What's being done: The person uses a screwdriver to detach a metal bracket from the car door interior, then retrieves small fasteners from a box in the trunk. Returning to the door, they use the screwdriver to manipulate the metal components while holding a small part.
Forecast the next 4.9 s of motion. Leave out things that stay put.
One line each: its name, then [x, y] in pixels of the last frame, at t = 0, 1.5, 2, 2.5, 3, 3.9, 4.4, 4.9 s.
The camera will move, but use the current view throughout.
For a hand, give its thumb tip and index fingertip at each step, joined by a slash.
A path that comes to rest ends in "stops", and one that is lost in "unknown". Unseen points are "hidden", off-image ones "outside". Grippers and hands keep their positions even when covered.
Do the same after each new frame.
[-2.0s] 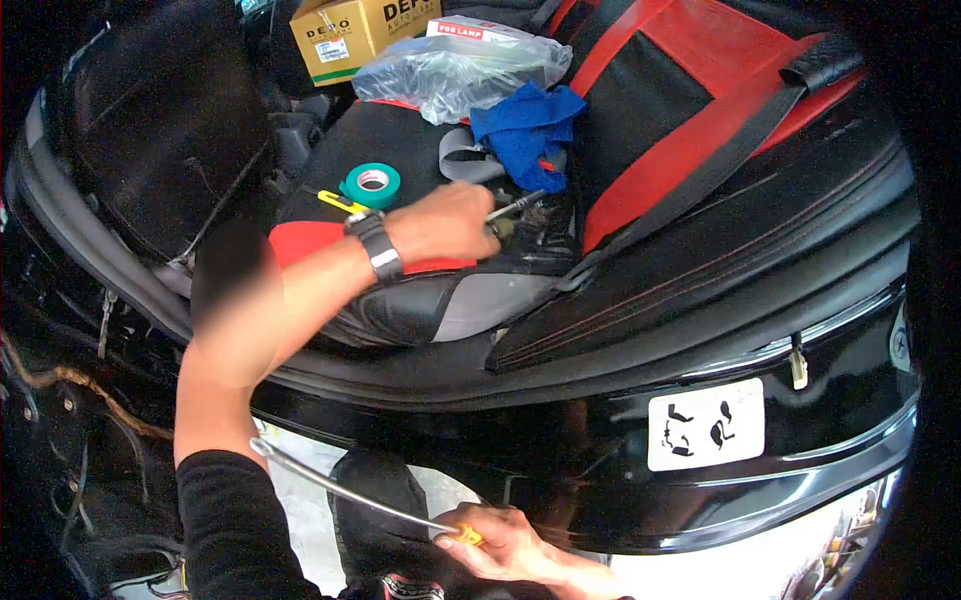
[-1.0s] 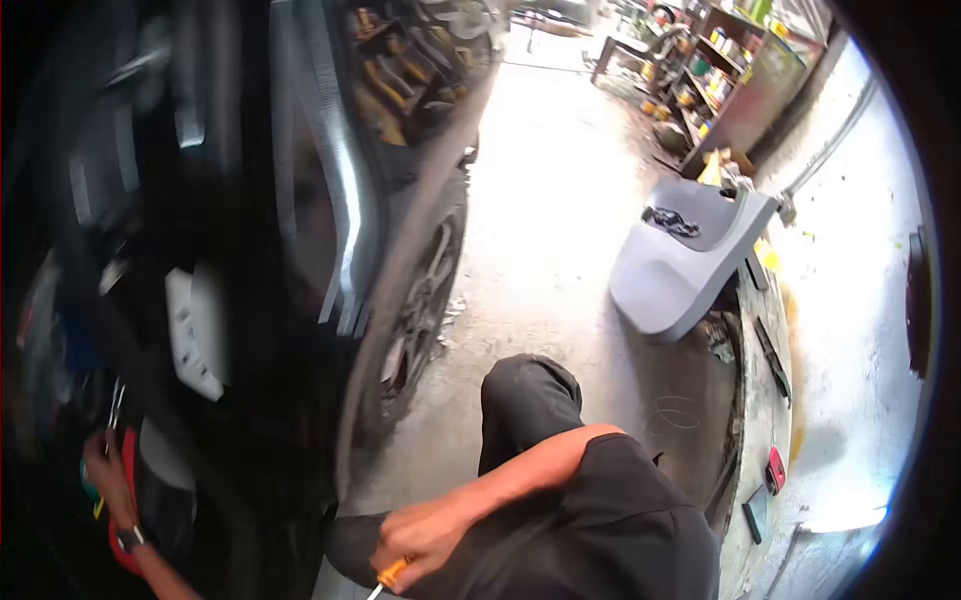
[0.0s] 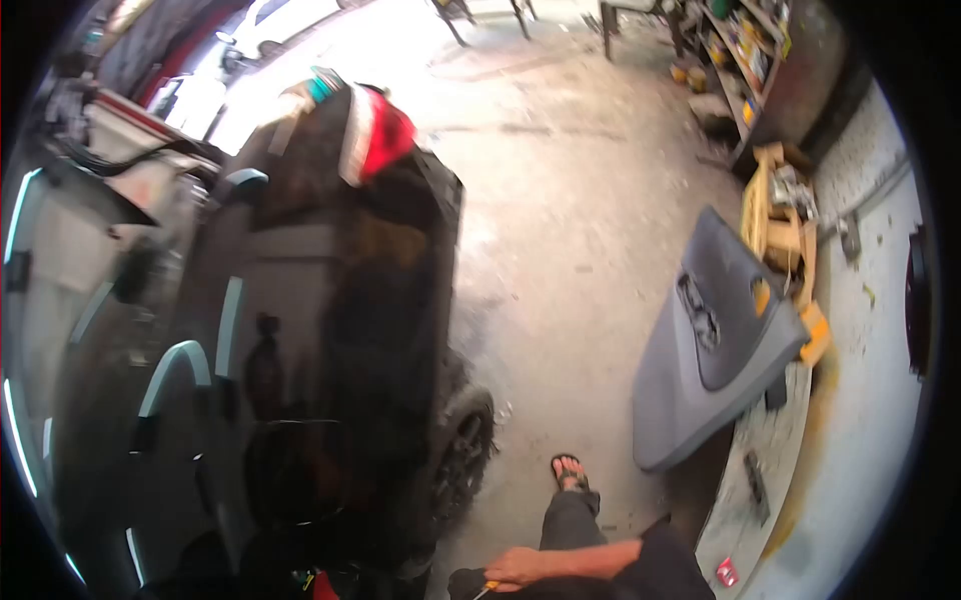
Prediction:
long screwdriver with orange handle: hidden hidden hidden hidden [360, 54] [342, 87] [299, 105] [246, 147]
open cardboard box of small fasteners: hidden [301, 216] [301, 216] [301, 216] [296, 222] [291, 232] [280, 211] [272, 204]

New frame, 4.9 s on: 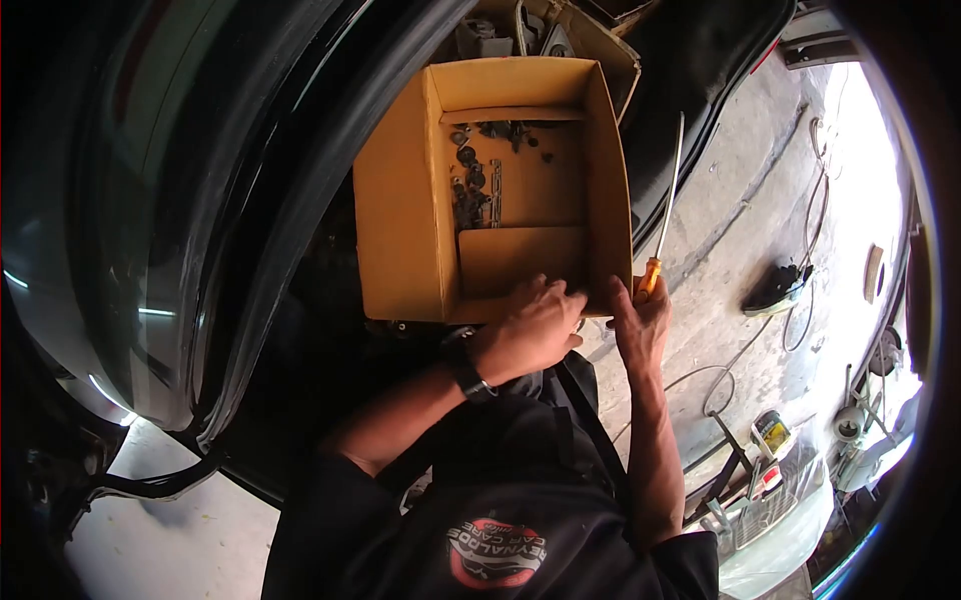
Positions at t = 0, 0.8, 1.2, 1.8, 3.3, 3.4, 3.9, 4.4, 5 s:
long screwdriver with orange handle: [667, 225] [651, 234] [650, 232] [651, 235] [640, 231] stops
left hand: [575, 333]/[572, 296] [531, 228]/[480, 184] [593, 264]/[577, 225] [518, 187]/[487, 157] [500, 121]/[488, 107] [522, 141]/[505, 111] [482, 126]/[482, 115] [480, 123]/[481, 114] [517, 186]/[507, 148]
right hand: [613, 277]/[629, 291] [607, 293]/[620, 299] stops

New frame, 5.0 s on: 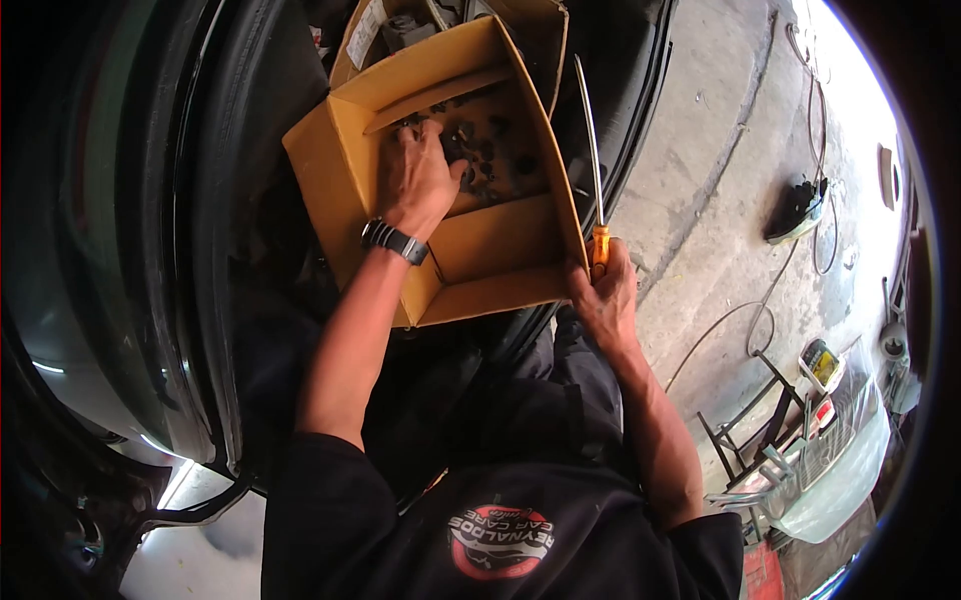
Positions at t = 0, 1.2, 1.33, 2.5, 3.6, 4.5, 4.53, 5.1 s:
long screwdriver with orange handle: [596, 180] [596, 174] [596, 176] [595, 171] [596, 174] [588, 174] [589, 174] [575, 173]
open cardboard box of small fasteners: [453, 177] [450, 183] [450, 185] [435, 183] [434, 185] [447, 183] [447, 182] [455, 182]
left hand: [461, 168]/[439, 135] [444, 178]/[421, 144] [432, 179]/[414, 151] [503, 194]/[447, 163] [495, 204]/[449, 178] [440, 144]/[448, 114] [442, 145]/[451, 116] [445, 131]/[452, 106]

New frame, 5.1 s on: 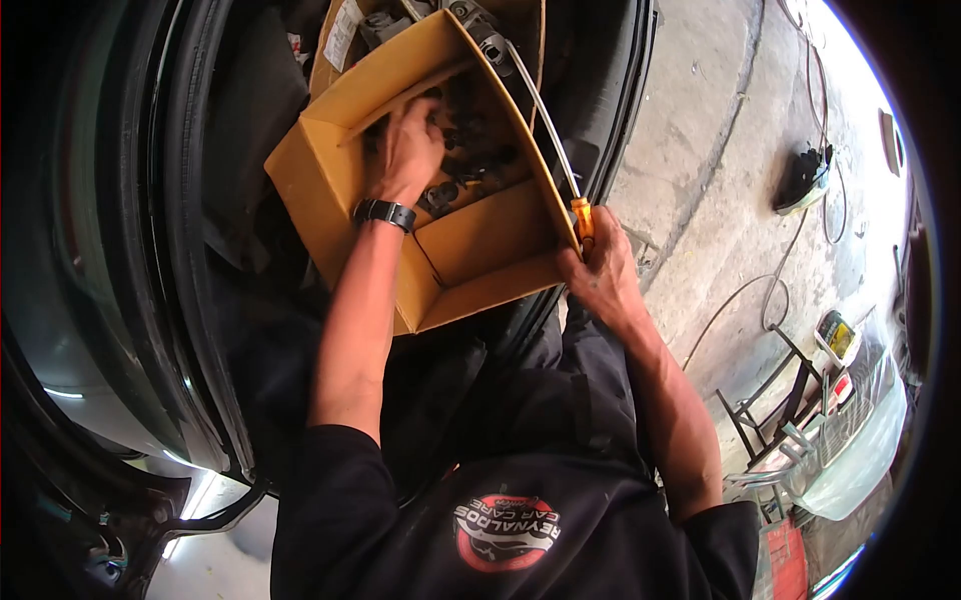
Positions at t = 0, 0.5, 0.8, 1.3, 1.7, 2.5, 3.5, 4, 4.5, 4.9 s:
long screwdriver with orange handle: [562, 156] [556, 156] [558, 170] [557, 168] [553, 166] [558, 177] [525, 197] [423, 267] [423, 252] [459, 247]
open cardboard box of small fasteners: [438, 177] [451, 177] [457, 177] [444, 181] [442, 188] [452, 194] [371, 288] [319, 398] [338, 386] [349, 433]
small metal screw: hidden hidden hidden hidden hidden hidden [402, 360] [324, 458] [363, 523] [414, 572]
left hand: [427, 124]/[432, 99] [443, 131]/[446, 104] [410, 100]/[416, 81] [384, 109]/[387, 99] [376, 133]/[386, 123] [397, 160]/[390, 162] [406, 369]/[391, 357] [329, 461]/[319, 454] [368, 525]/[359, 520] [419, 577]/[410, 569]
right hand: [571, 249]/[587, 233] [571, 243]/[590, 227] [571, 252]/[589, 231] [569, 255]/[587, 235] [568, 255]/[587, 235] [566, 257]/[585, 232] [552, 280]/[562, 259] [478, 314]/[472, 290] [467, 288]/[460, 265] [472, 282]/[490, 265]

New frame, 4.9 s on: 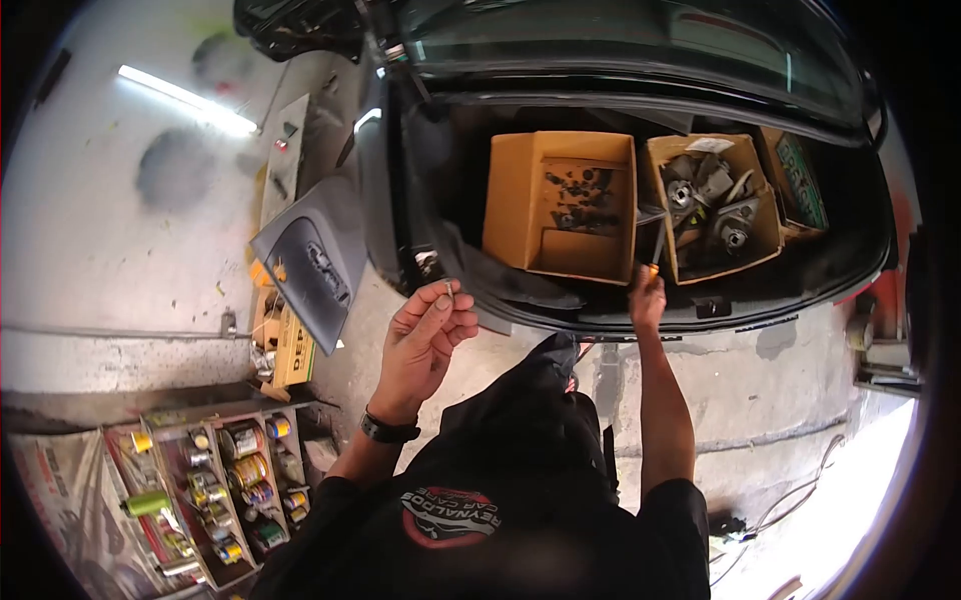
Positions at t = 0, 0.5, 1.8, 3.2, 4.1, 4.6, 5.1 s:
long screwdriver with orange handle: [658, 252] [607, 402] [225, 237] [286, 39] [307, 27] stops
small metal screw: [449, 289] [331, 326] [200, 226] [283, 32] [304, 28] stops
left hand: [439, 300]/[453, 283] [322, 337]/[323, 321] [196, 223]/[203, 216] [280, 31]/[287, 29] [301, 27]/[308, 25] [302, 25]/[309, 24] [308, 31]/[312, 28]
right hand: [642, 268]/[644, 279] [575, 434]/[576, 434] [231, 245]/[237, 237] [282, 43]/[285, 35] [309, 28]/[312, 21] [305, 28]/[311, 23] [306, 37]/[312, 34]

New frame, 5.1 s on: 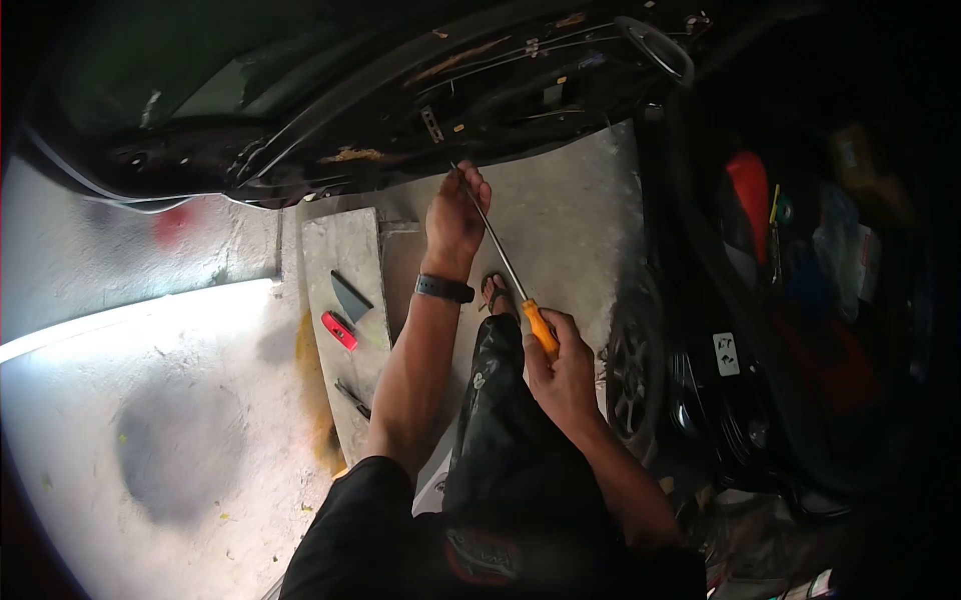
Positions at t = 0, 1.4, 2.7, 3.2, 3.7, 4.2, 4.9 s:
long screwdriver with orange handle: [510, 273] [492, 230] [494, 236] [497, 233] [495, 233] [491, 233] [475, 240]
left hand: [450, 170]/[465, 163] [454, 166]/[471, 166] [452, 155]/[462, 162] [452, 153]/[460, 159] [446, 156]/[456, 152] [444, 155]/[451, 151] [441, 151]/[446, 150]
right hand: [531, 341]/[542, 314] [521, 277]/[516, 270] [517, 303]/[526, 292] [534, 299]/[531, 289] [524, 293]/[525, 283] [512, 293]/[529, 277] [496, 300]/[499, 292]

